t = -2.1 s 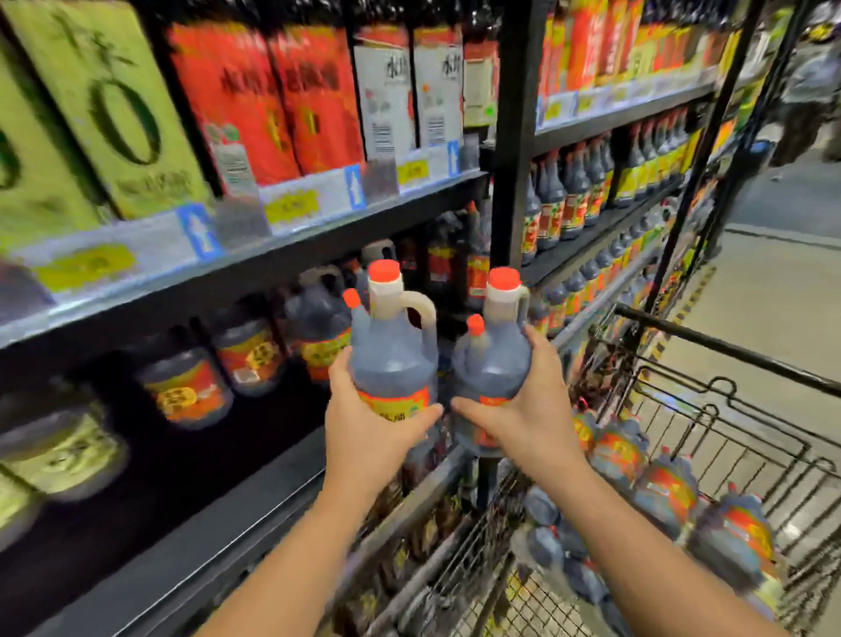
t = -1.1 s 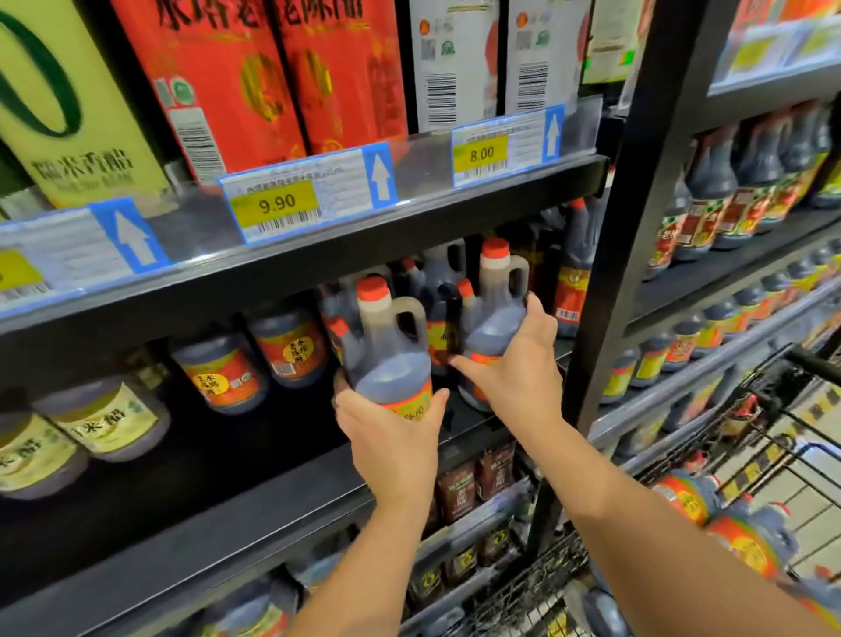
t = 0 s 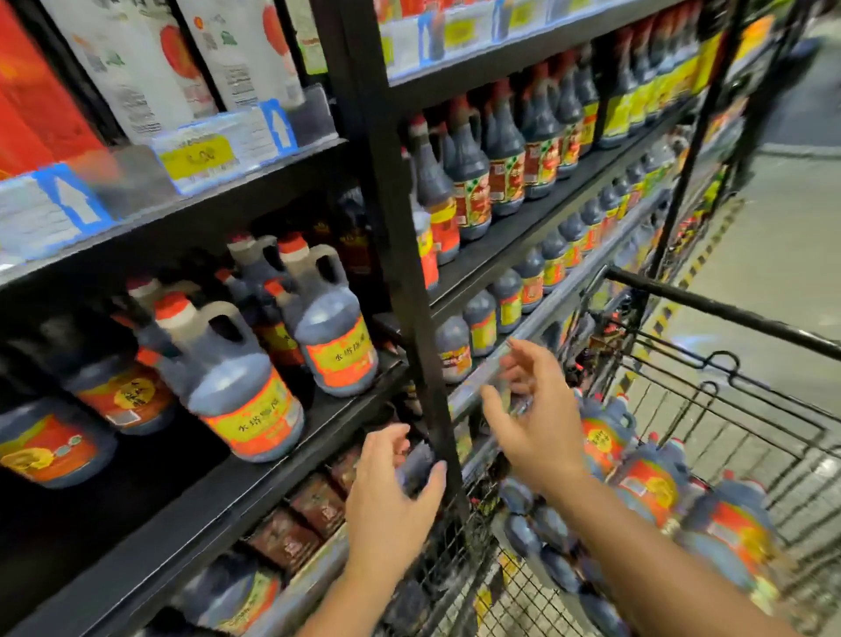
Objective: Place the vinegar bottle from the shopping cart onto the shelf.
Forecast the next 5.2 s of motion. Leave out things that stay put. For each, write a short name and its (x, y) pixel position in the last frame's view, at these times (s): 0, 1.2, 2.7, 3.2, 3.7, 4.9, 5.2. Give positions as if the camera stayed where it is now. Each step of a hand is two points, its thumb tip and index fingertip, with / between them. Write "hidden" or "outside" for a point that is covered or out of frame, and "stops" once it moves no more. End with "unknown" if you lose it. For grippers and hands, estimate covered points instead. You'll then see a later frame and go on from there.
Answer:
dark vinegar jug with orange label: (647, 486) (656, 481) (313, 421) (174, 470) (137, 460) (166, 438) (169, 420)
dark vinegar jug with orange label: (727, 528) (721, 537) (324, 464) (94, 502) (62, 465) (86, 435) (72, 449)
left hand: (444, 462)/(416, 430) (677, 524)/(647, 444) (295, 515)/(208, 427) (99, 568)/outside (85, 523)/outside (76, 524)/outside (97, 577)/(4, 541)
right hand: (482, 383)/(503, 341) (695, 512)/(757, 537) (332, 497)/(382, 403) (136, 532)/(186, 419) (70, 510)/(147, 412) (90, 484)/(151, 382) (156, 527)/(164, 469)

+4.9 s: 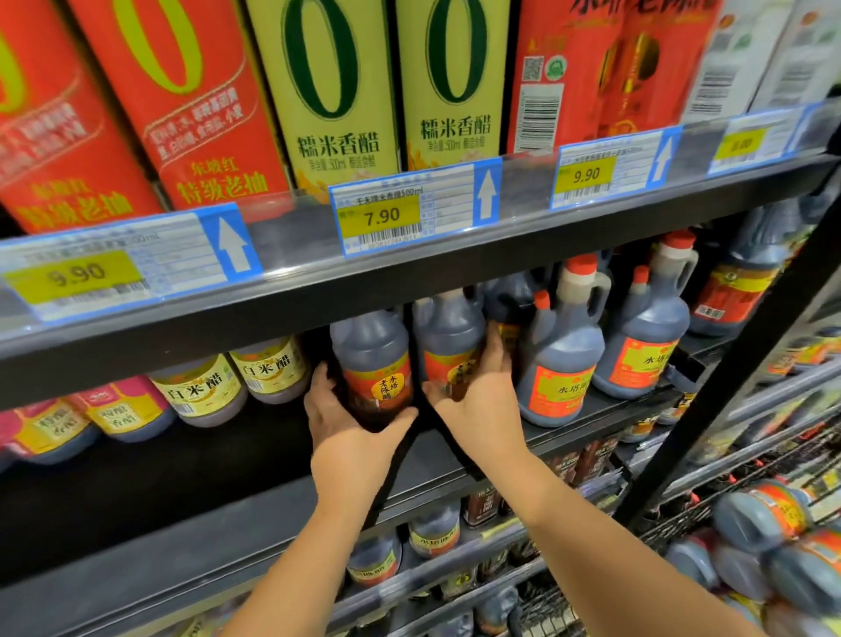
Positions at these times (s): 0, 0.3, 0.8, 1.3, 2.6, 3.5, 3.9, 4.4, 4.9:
dark vinegar jug with orange label: (373, 361) (368, 339) stops
dark vinegar jug with orange label: (765, 515) (765, 515) (765, 515) (769, 513) (809, 542) (598, 493) (349, 448) (357, 413) (388, 400)
dark vinegar jug with orange label: (812, 565) (812, 565) (812, 565) (833, 564) outside (757, 542) (512, 456) (477, 382) (473, 373)
left hand: (413, 409)/(326, 363) (467, 463)/(408, 402) (791, 601)/(770, 535) (771, 552)/(753, 488) outside/(807, 508) (645, 627)/(569, 467) (399, 542)/(320, 417) (405, 452)/(315, 373) (436, 443)/(347, 367)
right hand: (427, 382)/(488, 320) (503, 443)/(530, 400) outside outside outside (670, 602)/(805, 531) (453, 510)/(542, 430) (433, 417)/(503, 354) (439, 416)/(516, 343)

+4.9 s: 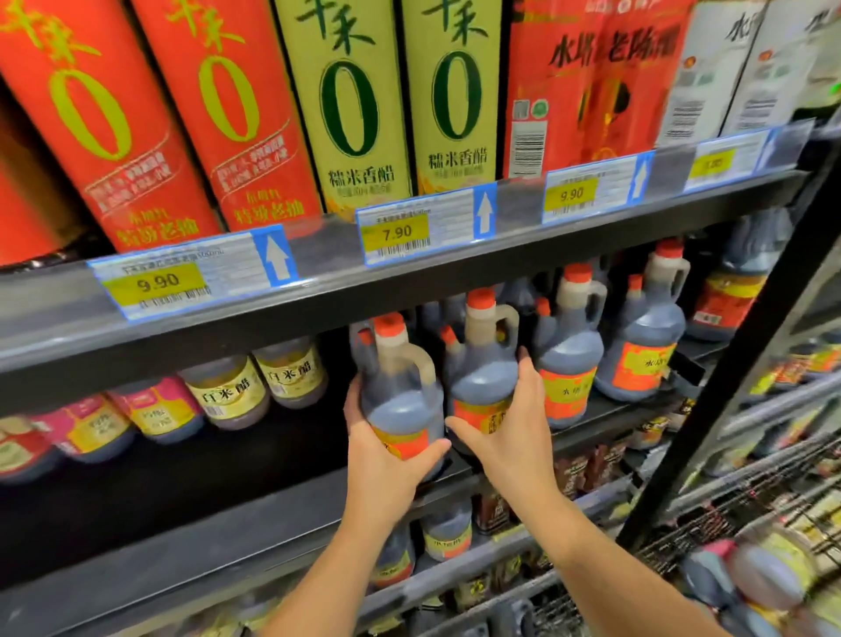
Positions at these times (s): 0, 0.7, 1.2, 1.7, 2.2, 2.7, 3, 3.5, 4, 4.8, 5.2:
white rice vinegar jug with pale yellow label: (773, 562) (773, 562) (773, 562) (773, 562) outside outside outside outside (711, 558) (98, 540) (152, 464)
white rice vinegar jug with pale yellow label: outside outside outside outside outside outside outside outside (812, 553) (281, 481) (273, 427)
left hand: (447, 441)/(365, 370) (452, 499)/(364, 427) (654, 584)/(613, 501) (809, 601)/(782, 549) outside outside outside (827, 615)/(768, 515) (675, 609)/(609, 457) (236, 540)/(150, 469) (237, 479)/(146, 424)
right hand: (450, 417)/(521, 348) (516, 456)/(583, 392) (725, 571)/(817, 540) outside outside outside outside outside (731, 616)/(833, 557) (266, 556)/(329, 445) (258, 482)/(307, 398)

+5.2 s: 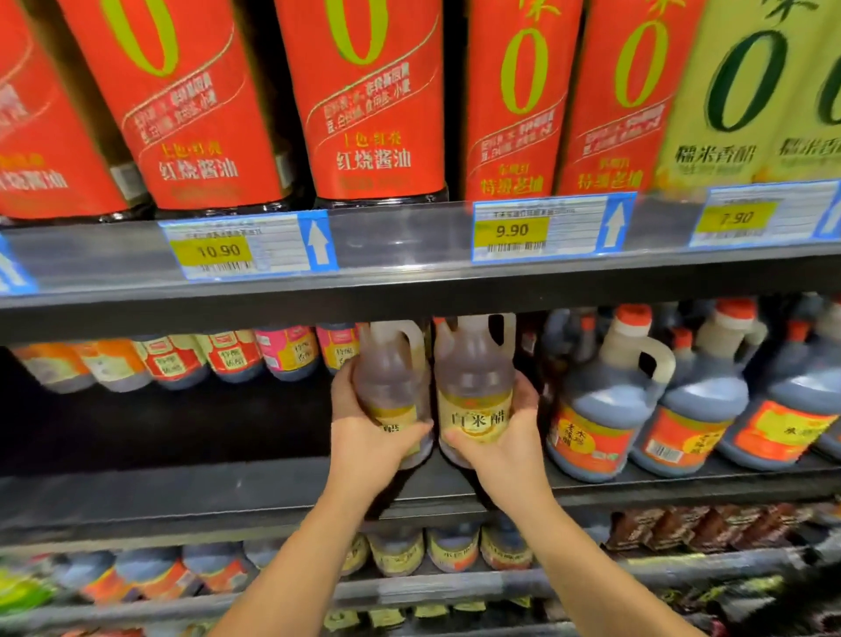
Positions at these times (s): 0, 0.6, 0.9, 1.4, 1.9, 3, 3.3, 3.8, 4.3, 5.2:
white rice vinegar jug with pale yellow label: (393, 391) (402, 361) (398, 358) (377, 357) stops
white rice vinegar jug with pale yellow label: (474, 387) (478, 361) (478, 362) (466, 350) stops
white rice vinegar jug with pale yellow label: hidden hidden hidden hidden hidden outside outside outside (623, 537) (391, 406)
white rice vinegar jug with pale yellow label: outside outside outside outside outside outside outside outside outside (493, 401)
left hand: (430, 425)/(363, 358) (453, 384)/(366, 338) (448, 396)/(367, 335) (517, 498)/(500, 450) outside outside outside outside outside/(594, 504) (430, 461)/(373, 417)
right hand: (446, 433)/(500, 369) (451, 399)/(504, 346) (448, 407)/(506, 352) (575, 504)/(606, 456) outside outside outside outside outside (448, 435)/(517, 398)

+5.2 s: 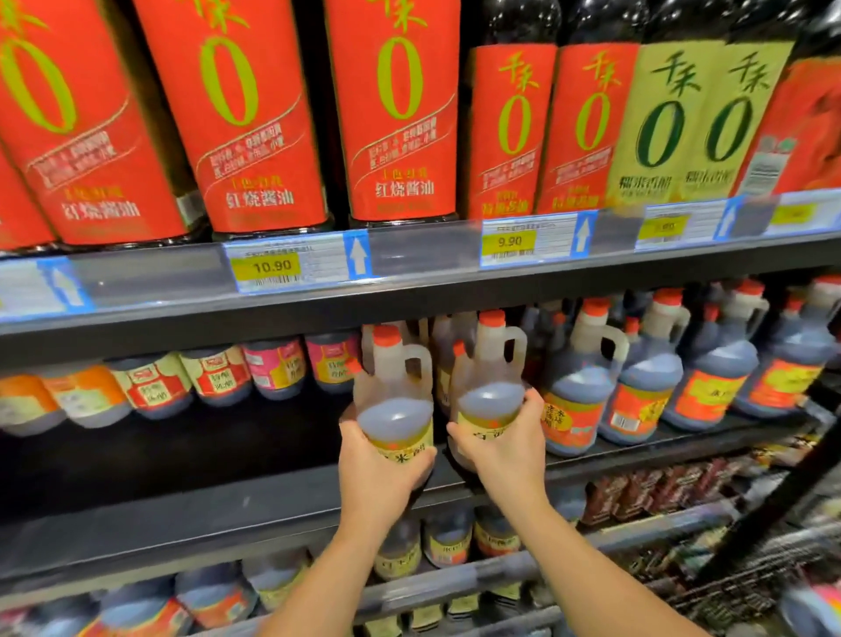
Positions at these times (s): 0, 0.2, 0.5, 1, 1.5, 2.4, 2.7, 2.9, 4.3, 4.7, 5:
dark jug with pink label: outside outside outside outside outside outside outside outside outside (772, 565) (566, 545)
dark jug with pink label: outside outside outside outside outside outside outside outside outside outside (708, 564)
left hand: (436, 451)/(380, 418) (438, 446)/(380, 409) (447, 446)/(383, 411) (442, 458)/(383, 421) (432, 463)/(386, 421) outside outside outside outside outside/(800, 559) outside/(572, 545)
right hand: (449, 426)/(505, 387) (449, 427)/(504, 389) (448, 432)/(509, 389) (461, 446)/(529, 387) (584, 571)/(650, 519) outside outside outside outside outside (659, 628)/(737, 551)

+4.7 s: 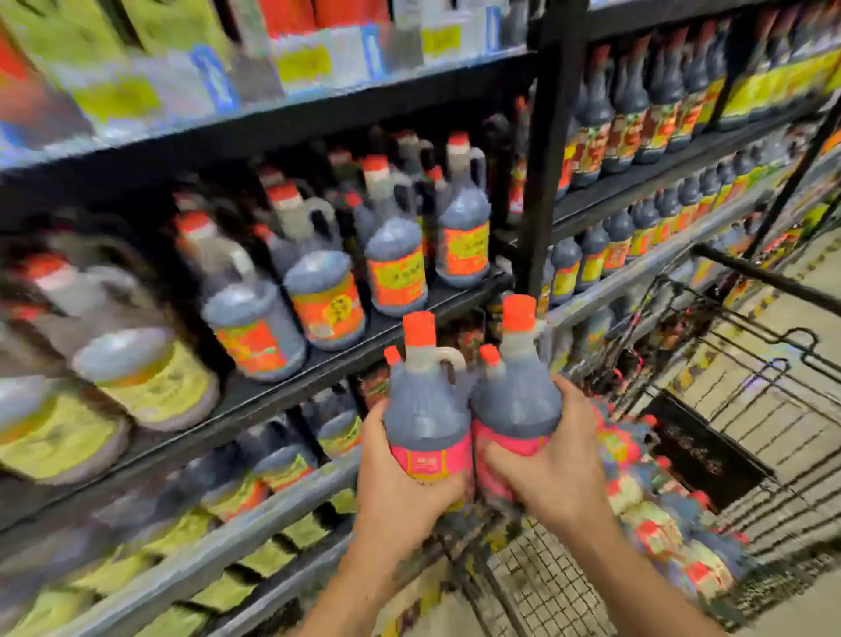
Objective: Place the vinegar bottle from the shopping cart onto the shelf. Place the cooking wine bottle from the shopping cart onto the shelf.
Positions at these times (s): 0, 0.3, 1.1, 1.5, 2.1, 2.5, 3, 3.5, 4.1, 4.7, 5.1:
dark jug with pink label: (427, 414) (163, 481) outside outside outside outside outside outside hidden hidden hidden
dark jug with pink label: (515, 401) (265, 447) outside outside outside outside outside outside hidden hidden hidden
black wire shopping cart: (670, 453) (670, 453) (670, 453) (670, 453) (670, 453) (670, 453) (670, 453) (670, 453) (670, 453) (657, 468) (660, 481)
left hand: (479, 469)/(419, 404) (190, 566)/(108, 487) outside outside outside outside outside (255, 520)/(231, 476) (702, 624)/(657, 598) outside outside
right hand: (476, 443)/(527, 380) (185, 533)/(260, 430) outside outside outside outside outside (300, 510)/(315, 455) (766, 586)/(731, 543) (777, 599)/(770, 585) outside/(765, 619)

